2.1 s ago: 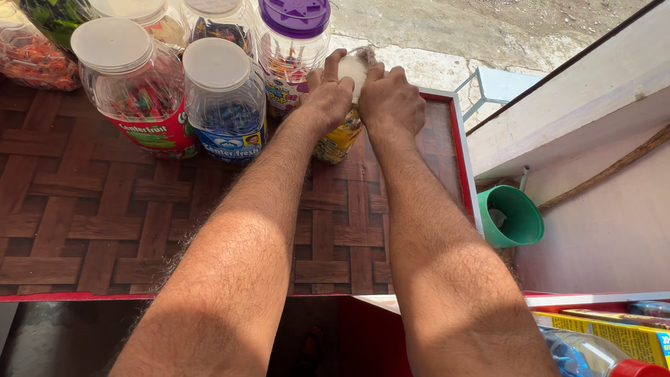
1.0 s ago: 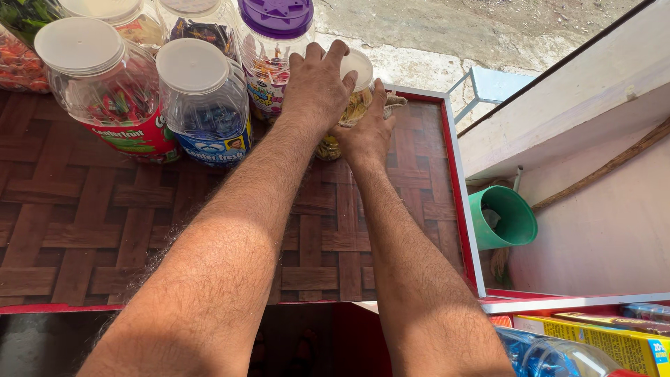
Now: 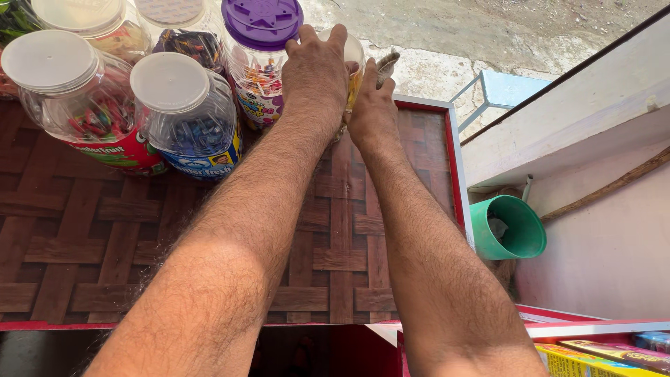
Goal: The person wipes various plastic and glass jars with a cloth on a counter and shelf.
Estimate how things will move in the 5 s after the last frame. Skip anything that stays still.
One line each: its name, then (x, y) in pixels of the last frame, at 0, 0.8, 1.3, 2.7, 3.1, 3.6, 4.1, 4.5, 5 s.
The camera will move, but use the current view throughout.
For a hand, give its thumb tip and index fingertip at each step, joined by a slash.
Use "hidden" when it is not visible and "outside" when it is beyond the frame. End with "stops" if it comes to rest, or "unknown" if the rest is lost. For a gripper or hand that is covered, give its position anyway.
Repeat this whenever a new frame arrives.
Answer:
yellow-label candy jar with white lid: (352, 80) (293, 76) stops
grey wiping cloth: (385, 66) (393, 167) (576, 308) outside outside outside outside outside hidden
left hand: (353, 68)/(333, 42) (378, 180)/(370, 160) (558, 318)/(541, 282) outside outside outside outside outside outside
right hand: (343, 114)/(374, 60) (382, 186)/(406, 151) (544, 320)/(608, 287) outside outside outside outside outside outside

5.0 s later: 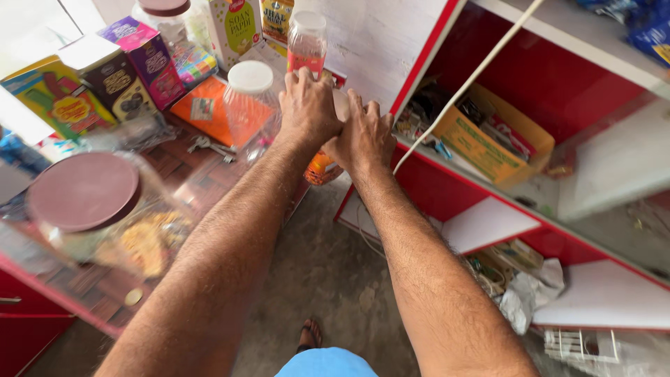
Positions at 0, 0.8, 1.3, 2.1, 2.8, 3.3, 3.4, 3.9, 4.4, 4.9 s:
grey wiping cloth: hidden hidden (125, 286) hidden hidden hidden hidden outside outside outside
orange-label candy jar with white lid: (327, 155) (223, 261) (90, 342) outside outside outside outside outside outside outside
left hand: (338, 124)/(327, 86) (258, 236)/(200, 174) (105, 320)/outside outside outside outside outside outside outside outside
right hand: (319, 145)/(354, 89) (194, 290)/(262, 191) outside/(122, 266) outside outside outside outside outside outside outside

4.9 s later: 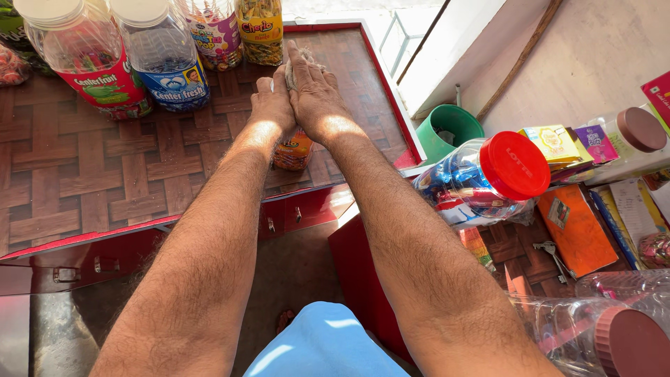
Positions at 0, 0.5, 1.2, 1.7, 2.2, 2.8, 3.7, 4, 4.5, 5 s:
grey wiping cloth: (292, 69) (295, 69) (299, 66) (302, 58) (301, 58) (294, 55) (291, 53) stops
left hand: (301, 115)/(287, 63) (298, 105)/(286, 64) (305, 100)/(284, 66) (299, 100)/(284, 69) (303, 111)/(278, 70) (298, 95)/(277, 67) (298, 94)/(273, 62) stops
right hand: (290, 87)/(291, 45) (291, 94)/(297, 48) (295, 88)/(293, 54) (292, 87)/(292, 61) (295, 88)/(290, 61) (291, 85)/(284, 55) stops

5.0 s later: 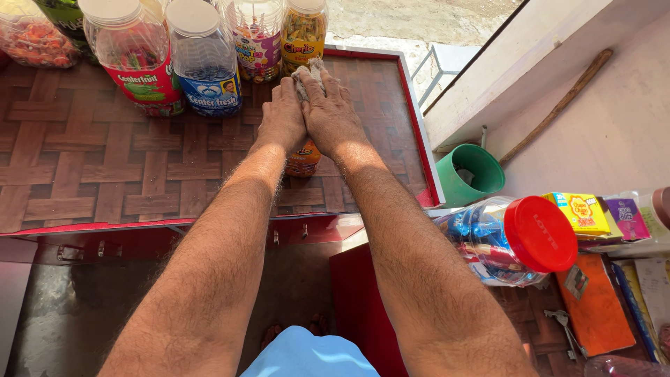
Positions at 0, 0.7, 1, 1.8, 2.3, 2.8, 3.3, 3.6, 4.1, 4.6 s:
grey wiping cloth: (310, 74) (304, 79) (297, 77) (294, 72) (296, 71) (326, 74) (297, 73) (325, 83) (310, 61) (309, 78)
orange-label candy jar with white lid: (303, 155) (303, 154) (299, 155) (295, 156) (297, 157) (300, 157) (300, 161) (297, 125) (297, 135) (292, 131)
left hand: (312, 113)/(291, 78) (311, 117)/(289, 90) (307, 112)/(287, 83) (301, 116)/(281, 82) (318, 139)/(289, 94) (313, 134)/(294, 94) (309, 135)/(282, 86) (309, 108)/(268, 83) (305, 80)/(295, 74) (288, 69)/(281, 65)
right hand: (303, 102)/(303, 71) (300, 106)/(298, 88) (298, 106)/(292, 83) (291, 102)/(286, 74) (293, 93)/(291, 67) (295, 90)/(301, 74) (290, 102)/(287, 78) (310, 103)/(319, 77) (316, 69)/(315, 58) (314, 81)/(316, 70)

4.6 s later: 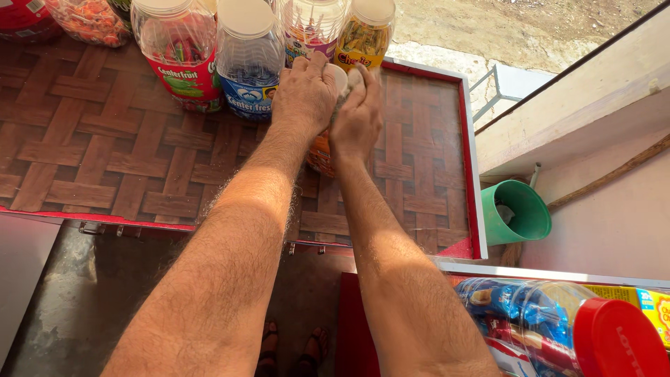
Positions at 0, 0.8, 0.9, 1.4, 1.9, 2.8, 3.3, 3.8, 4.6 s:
grey wiping cloth: (353, 82) (346, 72) (347, 64) (360, 109) (354, 72) (347, 69) (344, 67) (343, 68) (363, 110)
orange-label candy jar with white lid: (325, 138) (321, 144) (320, 148) (334, 128) (328, 141) (344, 121) (321, 140) (318, 148) (346, 97)
left hand: (331, 69)/(323, 63) (332, 73)/(328, 67) (334, 74)/(330, 71) (343, 80)/(341, 67) (342, 77)/(324, 61) (342, 83)/(317, 62) (330, 80)/(323, 63) (337, 72)/(319, 65) (345, 75)/(322, 44)
right hand: (359, 87)/(362, 73) (361, 86)/(359, 74) (362, 85)/(361, 70) (362, 108)/(364, 101) (368, 85)/(363, 77) (377, 81)/(367, 85) (349, 86)/(351, 74) (307, 101)/(346, 66) (315, 130)/(364, 109)

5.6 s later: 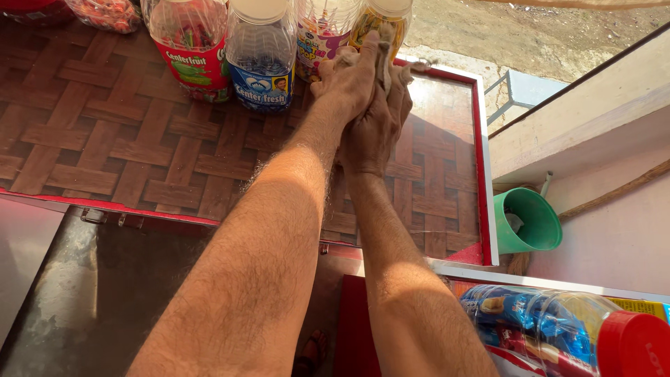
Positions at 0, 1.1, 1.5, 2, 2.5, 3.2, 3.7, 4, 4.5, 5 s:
grey wiping cloth: (389, 66) (411, 92) (413, 75) (400, 78) (401, 73) (402, 63) (335, 50) (376, 48) (398, 92) (391, 58)
orange-label candy jar with white lid: hidden hidden (356, 152) (356, 134) (364, 138) (354, 144) (346, 145) (348, 152) (357, 100) (334, 130)
left hand: (369, 40)/(341, 56) (399, 74)/(377, 50) (397, 78)/(381, 49) (396, 105)/(386, 63) (390, 90)/(370, 56) (371, 80)/(364, 62) (358, 76)/(366, 79) (362, 81)/(358, 63) (355, 80)/(335, 67) (364, 70)/(367, 33)
right hand: (340, 89)/(372, 70) (372, 115)/(397, 106) (422, 97)/(399, 85) (414, 101)/(389, 100) (411, 94)/(390, 87) (404, 80)/(384, 68) (358, 51)/(354, 39) (381, 53)/(389, 44) (373, 108)/(415, 91) (365, 82)/(383, 59)

